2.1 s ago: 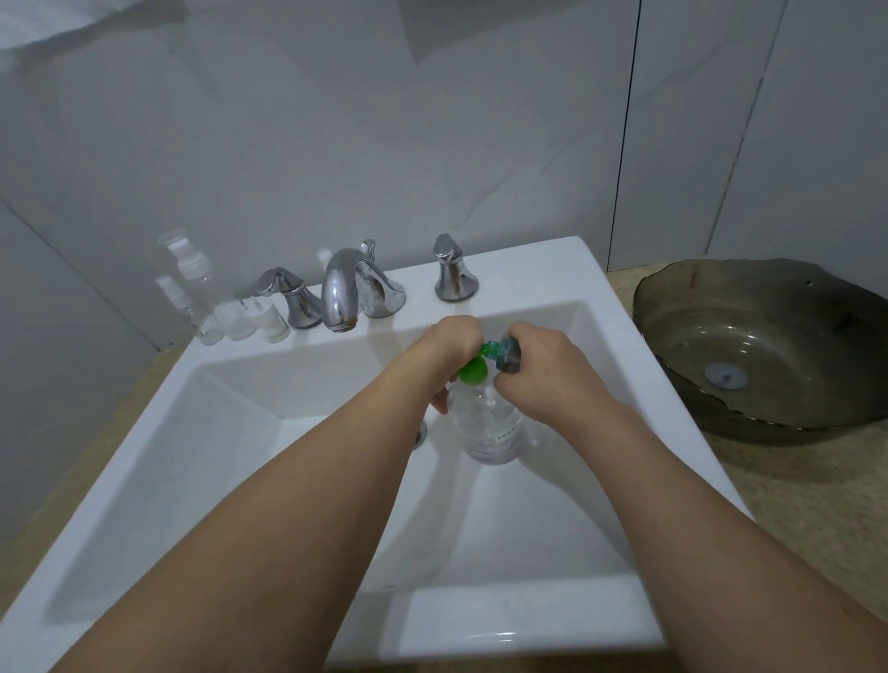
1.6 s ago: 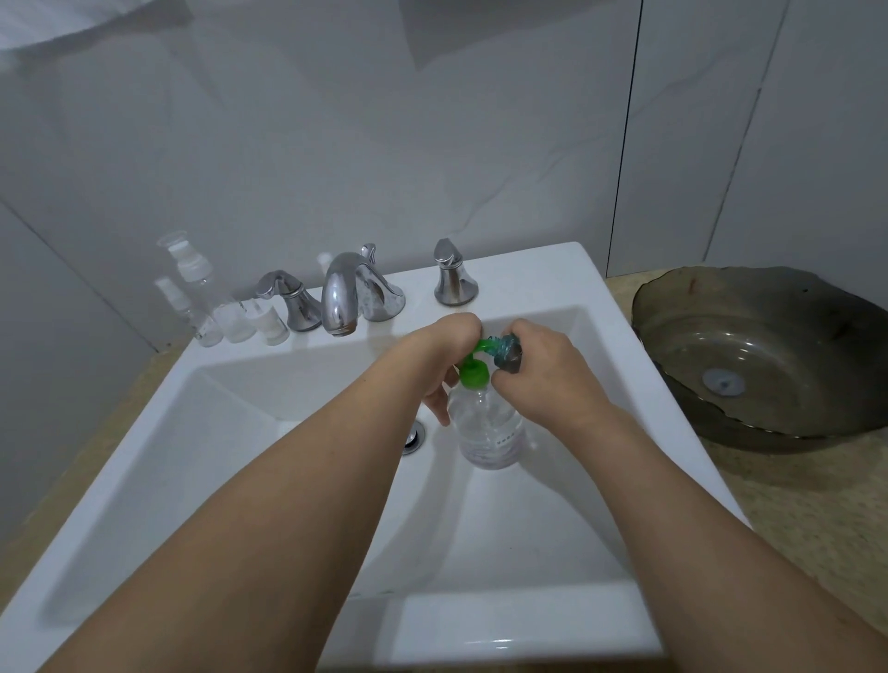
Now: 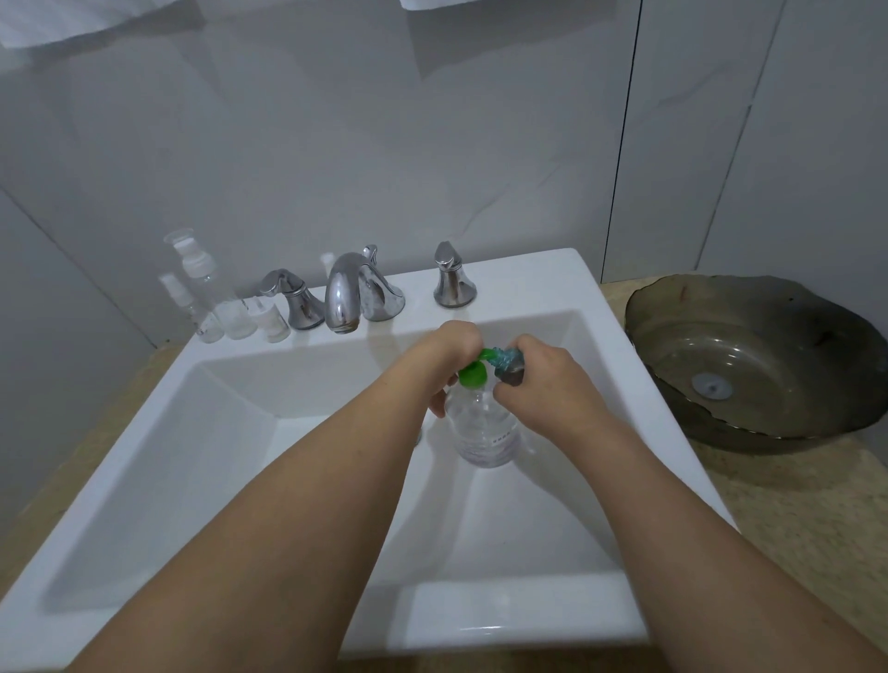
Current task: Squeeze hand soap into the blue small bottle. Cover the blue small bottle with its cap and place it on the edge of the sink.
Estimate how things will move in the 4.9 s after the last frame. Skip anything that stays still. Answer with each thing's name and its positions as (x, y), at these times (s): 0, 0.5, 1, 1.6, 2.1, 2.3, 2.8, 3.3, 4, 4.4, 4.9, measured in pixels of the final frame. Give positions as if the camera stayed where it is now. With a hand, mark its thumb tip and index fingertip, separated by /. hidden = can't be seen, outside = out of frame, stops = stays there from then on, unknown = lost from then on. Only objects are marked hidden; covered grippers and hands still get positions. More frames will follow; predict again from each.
small blue bottle: (509, 365) (509, 364) (509, 362) (506, 368) (512, 364) (511, 368) (512, 370) (512, 372) (522, 363) (508, 361) (352, 389)
left hand: (457, 359)/(463, 380) (476, 343)/(471, 377) (457, 358)/(464, 379) (463, 356)/(467, 380) (471, 355)/(477, 380) (463, 362)/(467, 387) (482, 337)/(472, 376) (459, 358)/(466, 381) (457, 327)/(466, 373) (416, 365)/(420, 398) (285, 398)/(292, 404)
right hand: (501, 382)/(509, 365) (501, 380)/(509, 363) (497, 379)/(502, 368) (495, 385)/(500, 371) (488, 378)/(501, 363) (490, 387)/(505, 369) (483, 391)/(506, 375) (484, 389)/(507, 374) (492, 373)/(516, 356) (472, 364)/(496, 359) (315, 402)/(335, 384)

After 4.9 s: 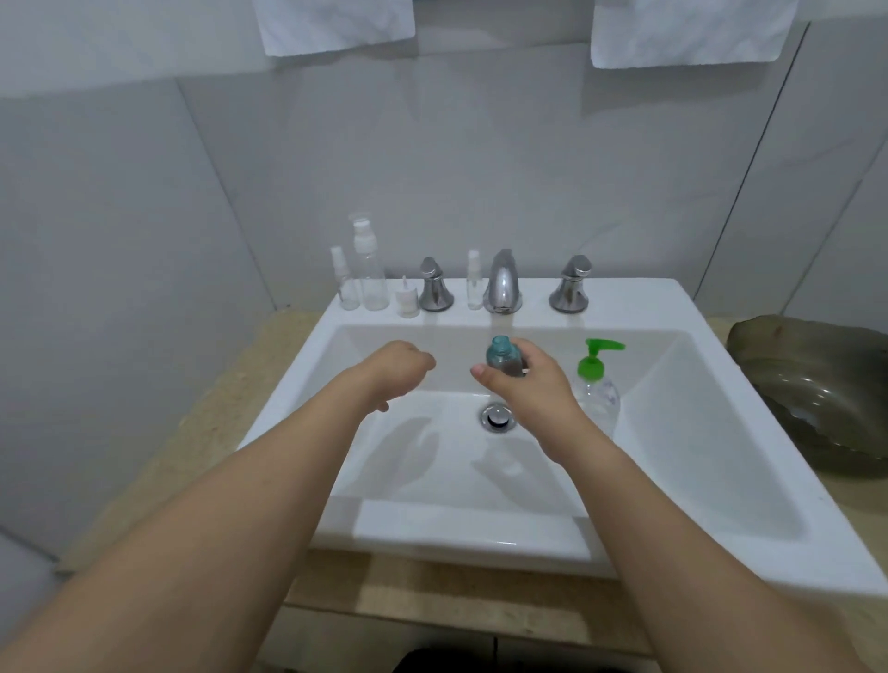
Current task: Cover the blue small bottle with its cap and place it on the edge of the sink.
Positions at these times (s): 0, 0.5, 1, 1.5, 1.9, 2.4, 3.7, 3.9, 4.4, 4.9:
small blue bottle: (504, 358) (463, 347) (469, 355) (463, 360) (459, 363) (455, 364) stops
white pump cap of the blue bottle: (407, 300) (403, 301) (397, 301) (423, 329) (427, 336) (432, 347) (434, 362) stops
left hand: (425, 361)/(423, 369) (407, 308)/(390, 301) (414, 298)/(401, 304) (428, 314)/(415, 327) (436, 318)/(420, 335) (444, 327)/(425, 345) (443, 350)/(433, 354) (445, 345)/(434, 353) (444, 351)/(434, 354) (438, 351)/(431, 356)
right hand: (475, 363)/(487, 352) (439, 351)/(450, 351) (446, 364)/(457, 352) (442, 370)/(453, 355) (440, 375)/(450, 363) (433, 375)/(450, 358) (431, 384)/(444, 366) stops

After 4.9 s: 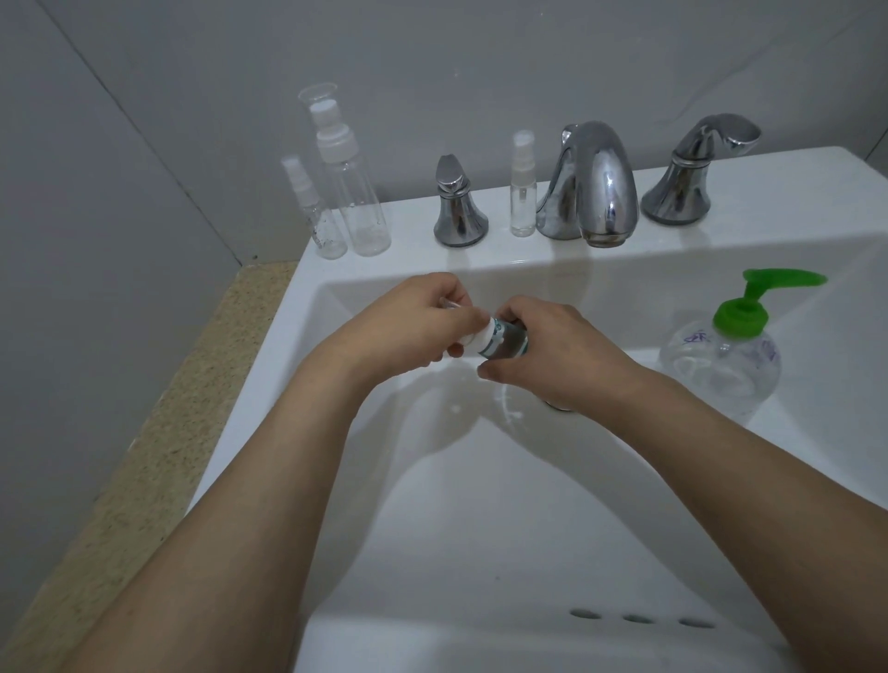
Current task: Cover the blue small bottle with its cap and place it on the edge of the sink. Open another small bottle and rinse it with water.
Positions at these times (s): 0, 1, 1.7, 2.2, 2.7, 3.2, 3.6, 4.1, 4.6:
small blue bottle: (506, 339) (509, 338) (509, 337) (497, 307) (427, 248) (413, 232) stops
white pump cap of the blue bottle: (473, 332) (472, 330) (466, 326) (459, 267) (394, 207) (398, 186) stops
tall clear small bottle: (359, 207) (359, 207) (359, 207) (359, 207) (359, 207) (359, 207) (359, 207) (371, 214) (380, 221)
left hand: (482, 312)/(471, 320) (477, 324)/(475, 323) (478, 328)/(475, 323) (477, 303)/(466, 281) (421, 223)/(397, 218) (425, 225)/(399, 204) (423, 233)/(403, 202) (349, 166)/(329, 117) (345, 148)/(313, 93)
right hand: (477, 365)/(493, 331) (478, 367)/(494, 332) (476, 366)/(492, 331) (470, 325)/(489, 274) (478, 325)/(495, 256) (480, 330)/(491, 261) (477, 333)/(483, 271) (474, 335)/(479, 276) (474, 333)/(477, 278)

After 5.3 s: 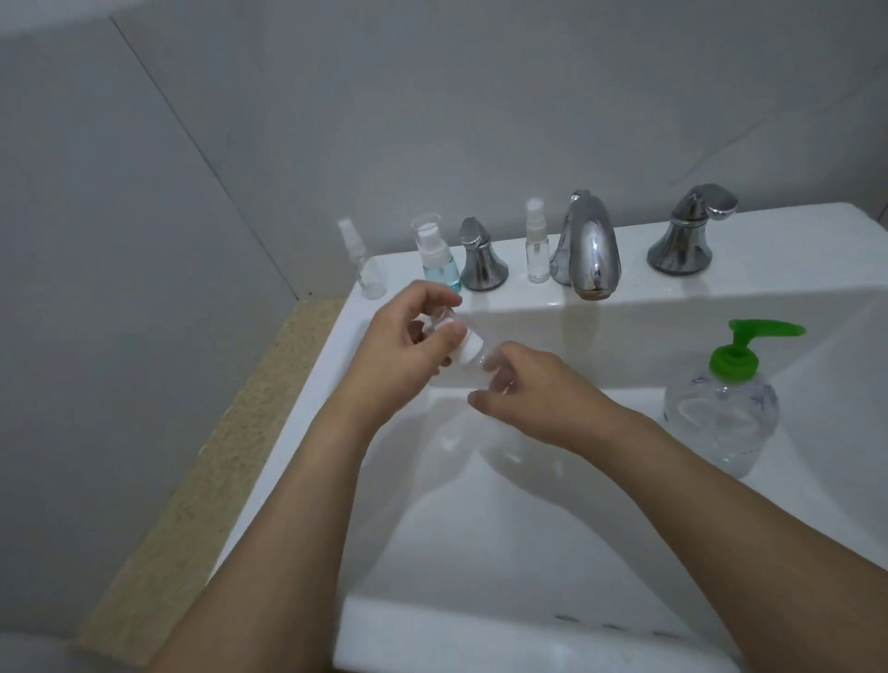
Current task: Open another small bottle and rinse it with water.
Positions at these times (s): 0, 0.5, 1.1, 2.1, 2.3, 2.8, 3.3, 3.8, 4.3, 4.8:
tall clear small bottle: (491, 365) (505, 400) (498, 395) (505, 396) (502, 390) (497, 381) (512, 383) (518, 374) (500, 367) (498, 371)
white pump cap of the clear bottle: (457, 334) (474, 382) (470, 380) (471, 389) (456, 385) (448, 379) (468, 387) (456, 368) (405, 290) (405, 291)
left hand: (460, 326)/(461, 307) (484, 400)/(488, 380) (487, 361)/(461, 392) (493, 383)/(468, 390) (478, 359)/(461, 397) (463, 355)/(447, 395) (479, 354)/(473, 373) (472, 385)/(444, 393) (421, 296)/(410, 311) (423, 296)/(404, 292)
right hand: (467, 393)/(483, 365) (504, 430)/(506, 407) (493, 418)/(502, 391) (501, 409)/(504, 379) (496, 404)/(496, 370) (502, 387)/(491, 356) (527, 392)/(511, 362) (545, 386)/(533, 355) (506, 387)/(506, 359) (503, 388)/(504, 363)

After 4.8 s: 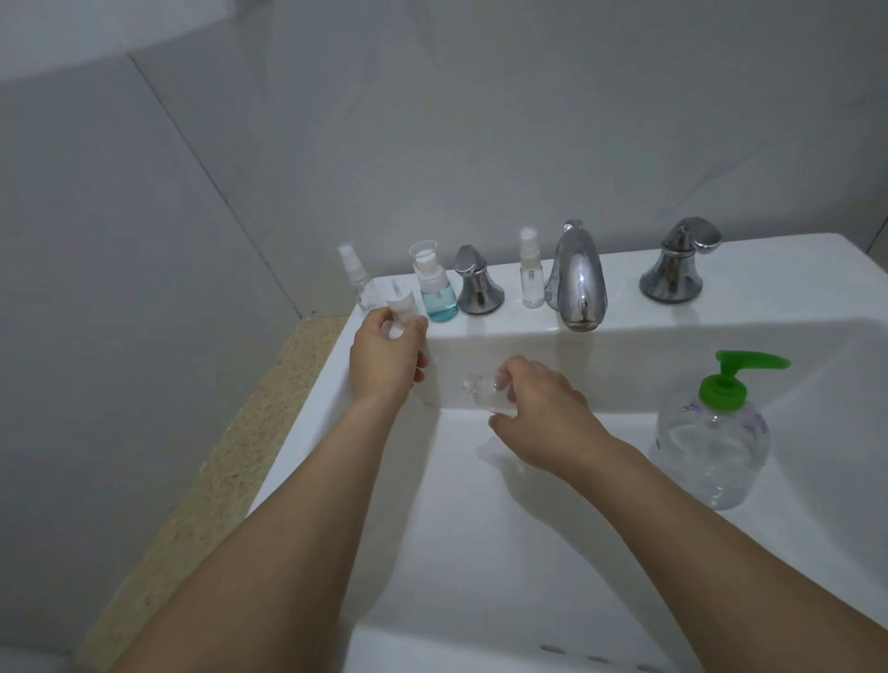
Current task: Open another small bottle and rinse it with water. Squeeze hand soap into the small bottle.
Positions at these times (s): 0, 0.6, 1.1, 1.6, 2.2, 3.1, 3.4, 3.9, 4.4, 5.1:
tall clear small bottle: (491, 393) (650, 445) (787, 412) (783, 394) (788, 400) (786, 411) (799, 405) (790, 413) (780, 392) (774, 403)
left hand: (419, 317)/(401, 312) (519, 367)/(530, 405) (727, 293)/(683, 378) (702, 351)/(698, 378) (724, 345)/(689, 381) (717, 348)/(692, 381) (738, 337)/(693, 389) (706, 360)/(698, 391) (738, 326)/(692, 379) (708, 357)/(699, 394)
right hand: (496, 410)/(497, 384) (626, 499)/(632, 463) (785, 442)/(798, 418) (778, 419)/(791, 397) (793, 425)/(806, 406) (783, 441)/(815, 430) (779, 438)/(792, 431) (767, 441)/(786, 436) (762, 421)/(785, 407) (760, 433)/(782, 418)

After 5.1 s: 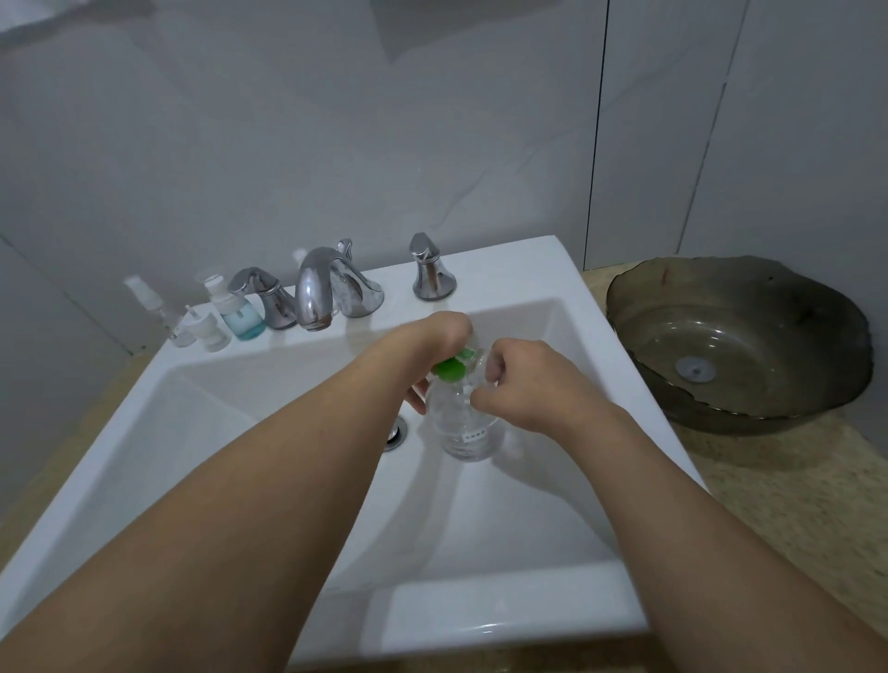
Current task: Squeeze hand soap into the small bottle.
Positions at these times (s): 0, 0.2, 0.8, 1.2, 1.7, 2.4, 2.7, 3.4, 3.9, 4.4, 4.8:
left hand: (459, 340)/(462, 370) (467, 317)/(461, 362) (452, 347)/(459, 370) (471, 324)/(460, 361) (456, 350)/(467, 373) (452, 352)/(467, 375) (456, 345)/(465, 367) (457, 350)/(468, 372) (465, 326)/(453, 355) (458, 348)/(469, 368) (463, 329)/(460, 355)
right hand: (477, 392)/(494, 379) (476, 380)/(492, 363) (479, 393)/(493, 379) (476, 379)/(492, 362) (479, 392)/(496, 377) (476, 388)/(496, 373) (478, 390)/(497, 376) (478, 384)/(495, 371) (477, 377)/(496, 359) (478, 383)/(499, 371) (481, 375)/(498, 357)

